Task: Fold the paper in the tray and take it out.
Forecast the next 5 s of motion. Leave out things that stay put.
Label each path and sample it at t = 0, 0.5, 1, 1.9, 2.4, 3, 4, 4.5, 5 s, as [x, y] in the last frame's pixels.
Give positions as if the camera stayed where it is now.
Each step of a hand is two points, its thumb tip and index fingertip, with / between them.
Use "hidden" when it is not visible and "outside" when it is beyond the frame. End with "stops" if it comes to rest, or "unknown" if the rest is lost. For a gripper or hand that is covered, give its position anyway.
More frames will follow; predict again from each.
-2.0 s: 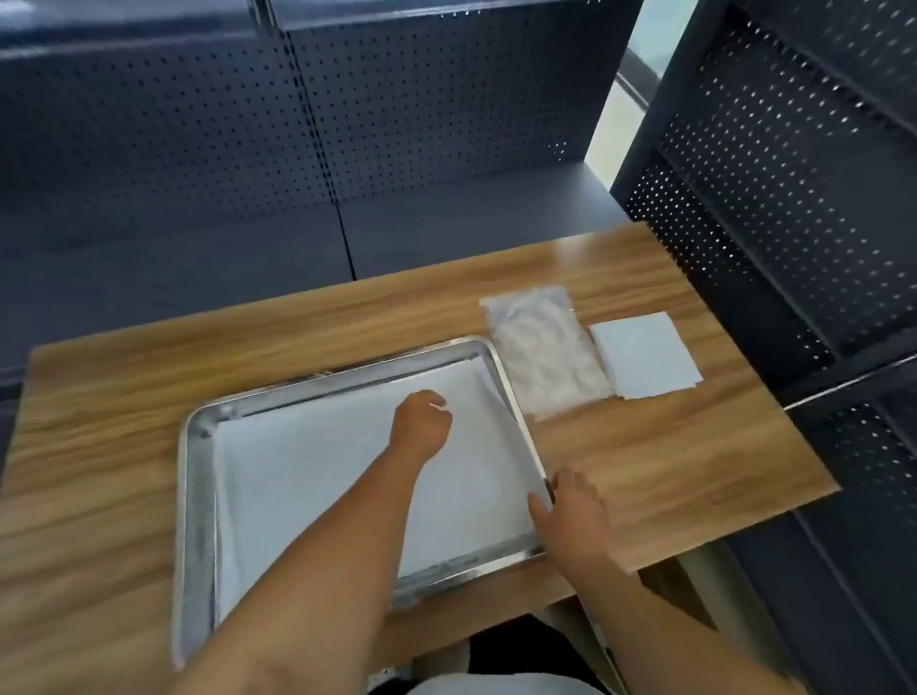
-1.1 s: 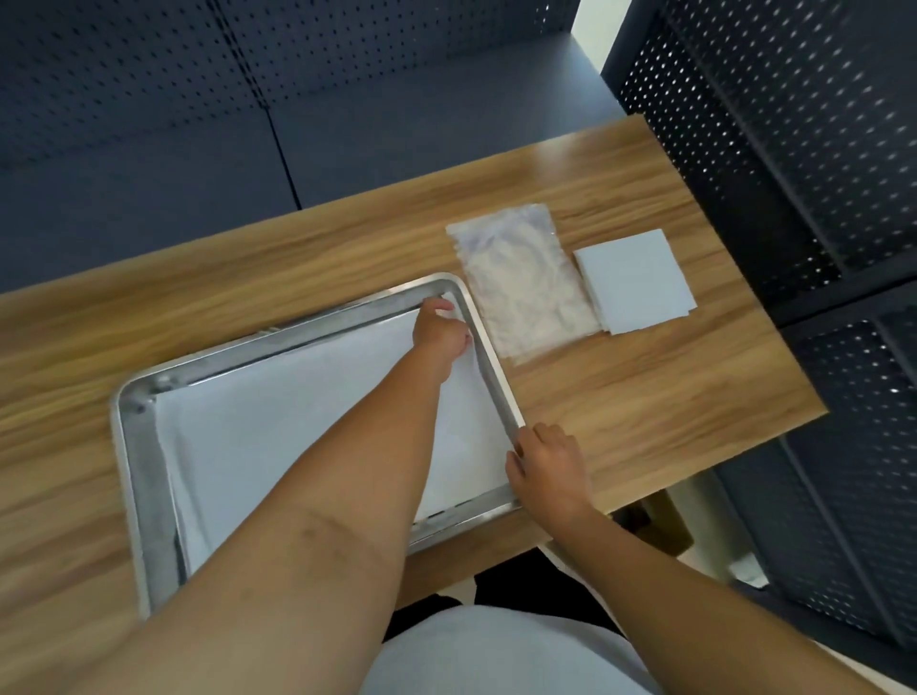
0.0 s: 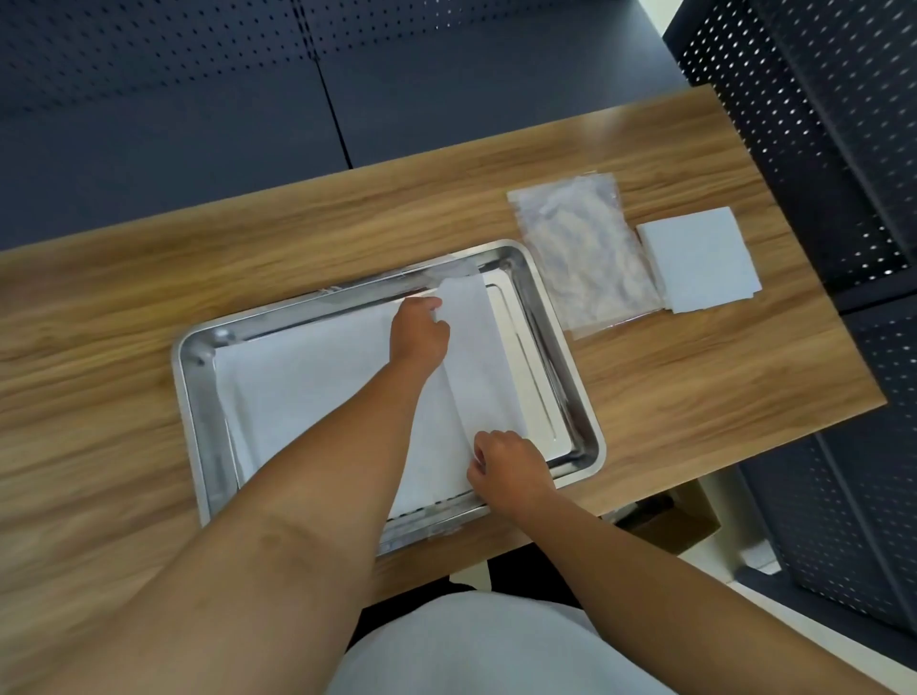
white paper sheet: [351, 380] [349, 372] [350, 369] [358, 371] [359, 377] [371, 400] [371, 400] [353, 388] [364, 388]
left hand: [438, 322]/[437, 301] [447, 320]/[439, 292] [442, 311]/[433, 288] [472, 298]/[477, 296] [472, 276]/[479, 274] [322, 352]/[329, 349] [269, 517]/[248, 516] [275, 521]/[265, 527] [287, 508]/[285, 501]
right hand: [474, 457]/[482, 463] [471, 461]/[479, 466] [470, 462]/[479, 467] [519, 422]/[522, 437] [508, 424]/[501, 440] [480, 383]/[488, 411] [216, 423]/[236, 422] [261, 426]/[253, 418] [249, 415]/[265, 415]

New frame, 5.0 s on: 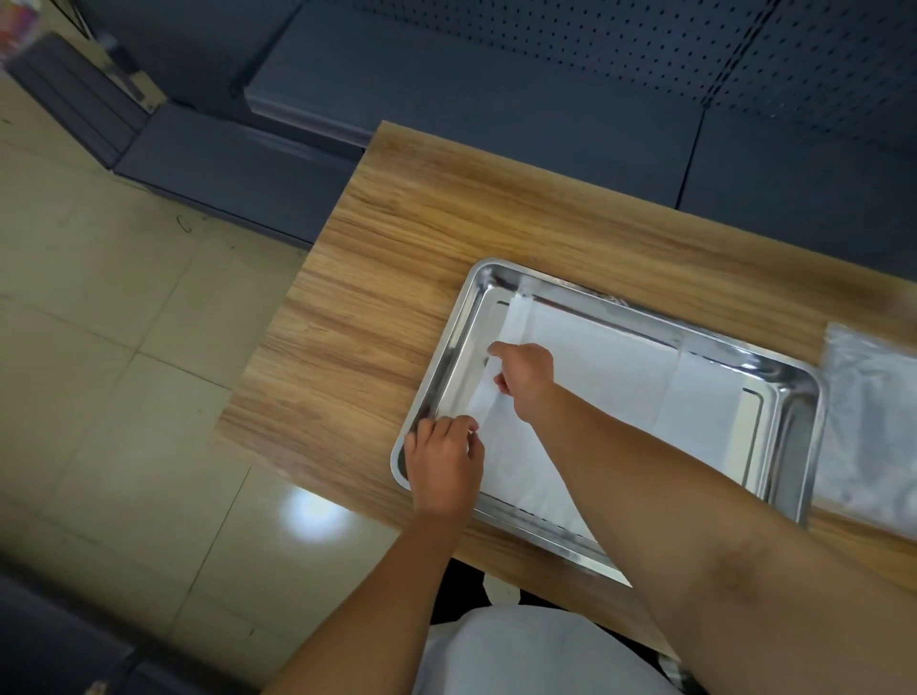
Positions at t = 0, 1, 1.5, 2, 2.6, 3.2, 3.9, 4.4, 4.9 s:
white paper sheet: [609, 401] [633, 402] [582, 424] [600, 430] [611, 438] [626, 440] [621, 430] [620, 434] [648, 444]
left hand: [470, 441]/[473, 435] [537, 463]/[541, 454] [573, 479]/[577, 469] [592, 476]/[594, 464] [598, 503]/[598, 481] [571, 418]/[580, 414] [552, 326]/[542, 331] [555, 334]/[544, 322] [582, 333]/[577, 329]
right hand: [491, 352]/[502, 360] [574, 350]/[559, 364] [605, 358]/[594, 364] [627, 375]/[617, 387] [628, 367]/[622, 362] [659, 365]/[657, 362] [497, 470]/[510, 493] [498, 482]/[499, 488] [545, 500]/[549, 518]

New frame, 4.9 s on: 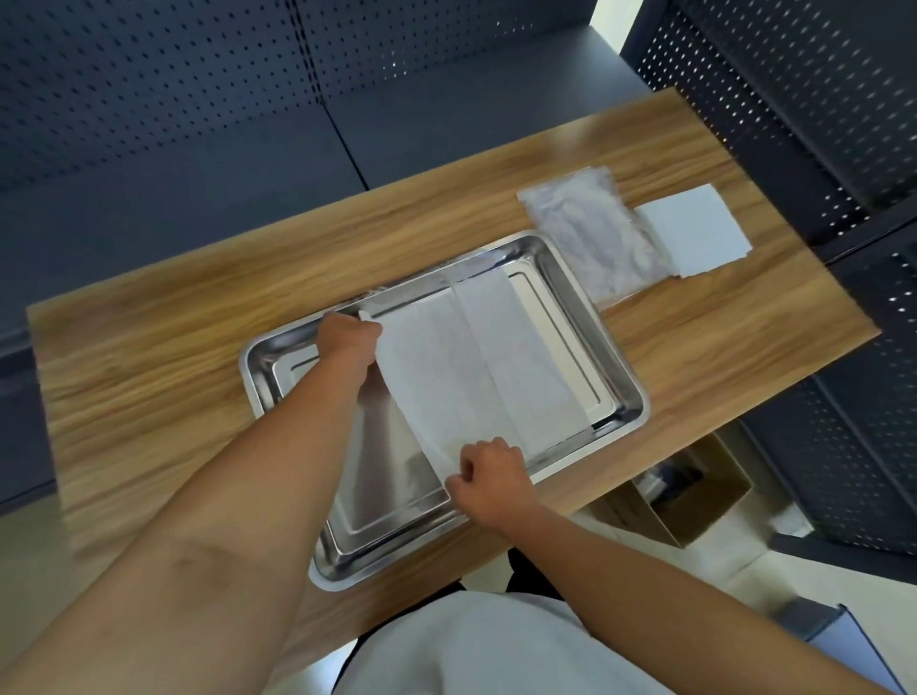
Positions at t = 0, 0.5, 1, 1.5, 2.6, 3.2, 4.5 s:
white paper sheet: [480, 370] [507, 368] [519, 370] [521, 366] [513, 362] [511, 345] [490, 355]
left hand: [375, 335]/[369, 335] [452, 292]/[429, 279] [491, 282]/[472, 269] [510, 275]/[495, 266] [471, 379]/[472, 385] [457, 353]/[463, 331] [426, 318]/[458, 319]
right hand: [453, 478]/[467, 487] [554, 433]/[565, 439] [583, 418]/[590, 421] [590, 420]/[590, 423] [549, 353]/[550, 350] [553, 334]/[539, 319] [538, 273]/[501, 303]

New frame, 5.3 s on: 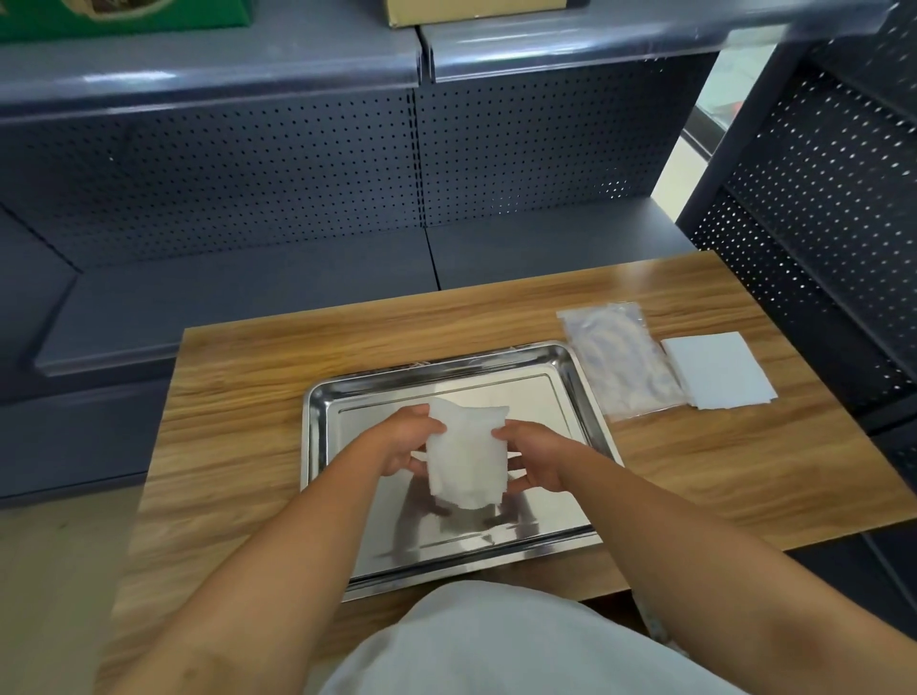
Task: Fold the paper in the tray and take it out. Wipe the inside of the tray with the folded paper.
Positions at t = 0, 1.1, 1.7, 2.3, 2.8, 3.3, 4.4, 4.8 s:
white paper sheet: [467, 456] [567, 419] [489, 418] [329, 457] [420, 447] [556, 436] [352, 569] [336, 537]
left hand: [442, 430]/[454, 422] [326, 431]/[311, 420] [308, 473]/[310, 450] [308, 471]/[315, 443] [303, 474]/[309, 450] [304, 472]/[317, 469] [307, 471]/[315, 453] [311, 475]/[307, 464]
right hand: [493, 436]/[482, 438] [572, 398]/[571, 392] [495, 377]/[504, 368] [326, 431]/[315, 421] [421, 426]/[414, 416] [564, 449]/[565, 435] [366, 531]/[350, 521] [343, 520]/[335, 507]

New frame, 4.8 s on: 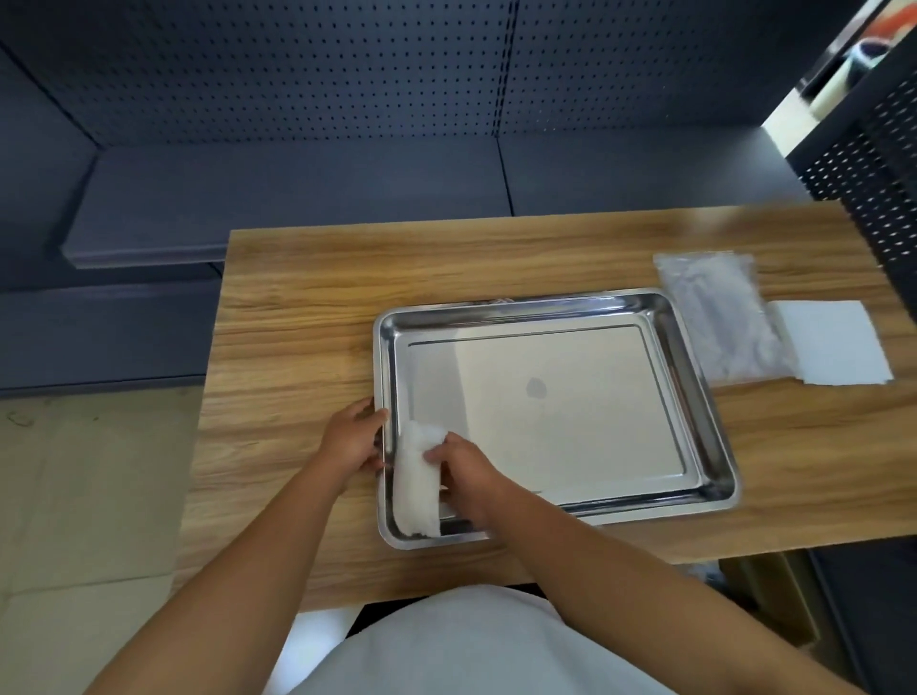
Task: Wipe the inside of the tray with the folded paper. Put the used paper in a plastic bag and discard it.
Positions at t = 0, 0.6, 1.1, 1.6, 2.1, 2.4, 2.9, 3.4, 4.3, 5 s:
white paper sheet: [417, 480] [653, 414] [863, 465] [870, 452] [836, 421] [811, 439] [781, 447] [785, 431] [800, 395] [736, 395]
clear plastic zip bag: [722, 315] [722, 315] [722, 315] [744, 308] [777, 308] [696, 337] [656, 408] [690, 418] [689, 416] [686, 407]
left hand: [384, 410]/[376, 397] [552, 305]/[563, 294] [749, 387]/[744, 339] [759, 341]/[747, 352] [762, 281]/[768, 283] [641, 314]/[645, 312] [629, 350]/[606, 319] [754, 440]/[771, 353] [732, 396]/[719, 392] [709, 389]/[707, 390]
right hand: [425, 464]/[413, 448] [665, 410]/[636, 392] [845, 426]/[831, 432] [850, 418]/[855, 425] [828, 368]/[817, 363] [800, 389]/[795, 391] [762, 425]/[762, 420] [766, 419]/[755, 410] [790, 415]/[804, 391] [749, 405]/[732, 372]

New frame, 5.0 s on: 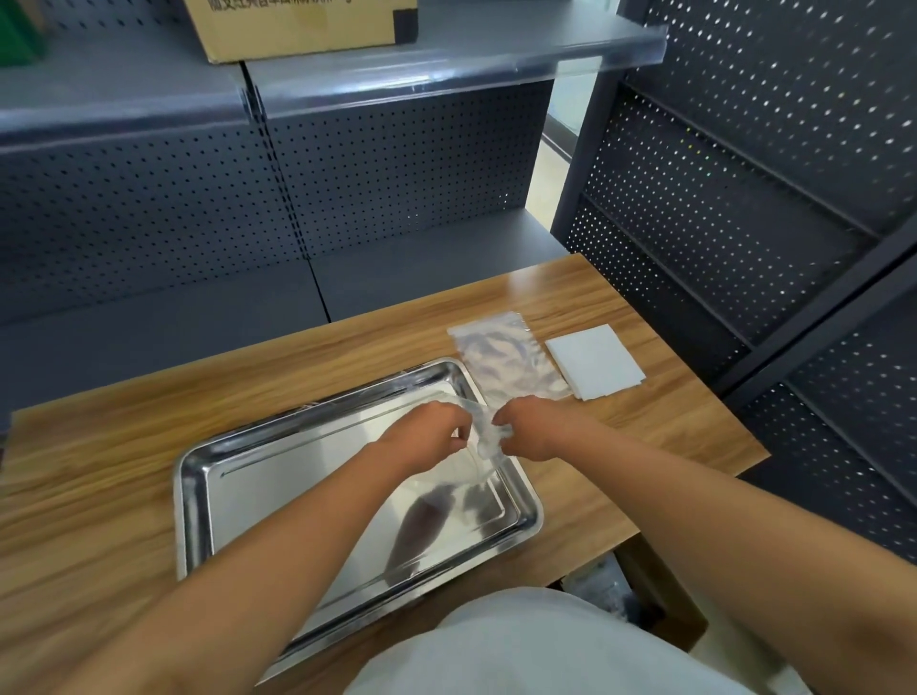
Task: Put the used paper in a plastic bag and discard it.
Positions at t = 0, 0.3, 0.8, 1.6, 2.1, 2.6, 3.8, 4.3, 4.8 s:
white paper sheet: [494, 434] [510, 447] [482, 434] [455, 439] [448, 436] [424, 427] [422, 406] [477, 418] [659, 451]
clear plastic zip bag: [470, 456] [460, 467] [468, 451] [441, 439] [438, 430] [412, 432] [404, 394] [470, 389] [633, 422]
left hand: [465, 437]/[463, 438] [469, 441]/[467, 440] [468, 410]/[464, 407] [434, 412]/[431, 382] [409, 395]/[408, 393] [410, 381]/[413, 382] [373, 353]/[375, 358] [449, 354]/[448, 353] [613, 388]/[611, 389]
right hand: [500, 441]/[491, 414] [489, 458]/[478, 409] [484, 396]/[488, 389] [489, 383]/[475, 381] [487, 385]/[489, 386] [409, 377]/[409, 376] [465, 362]/[462, 368] [537, 358]/[532, 366] [725, 397]/[719, 410]

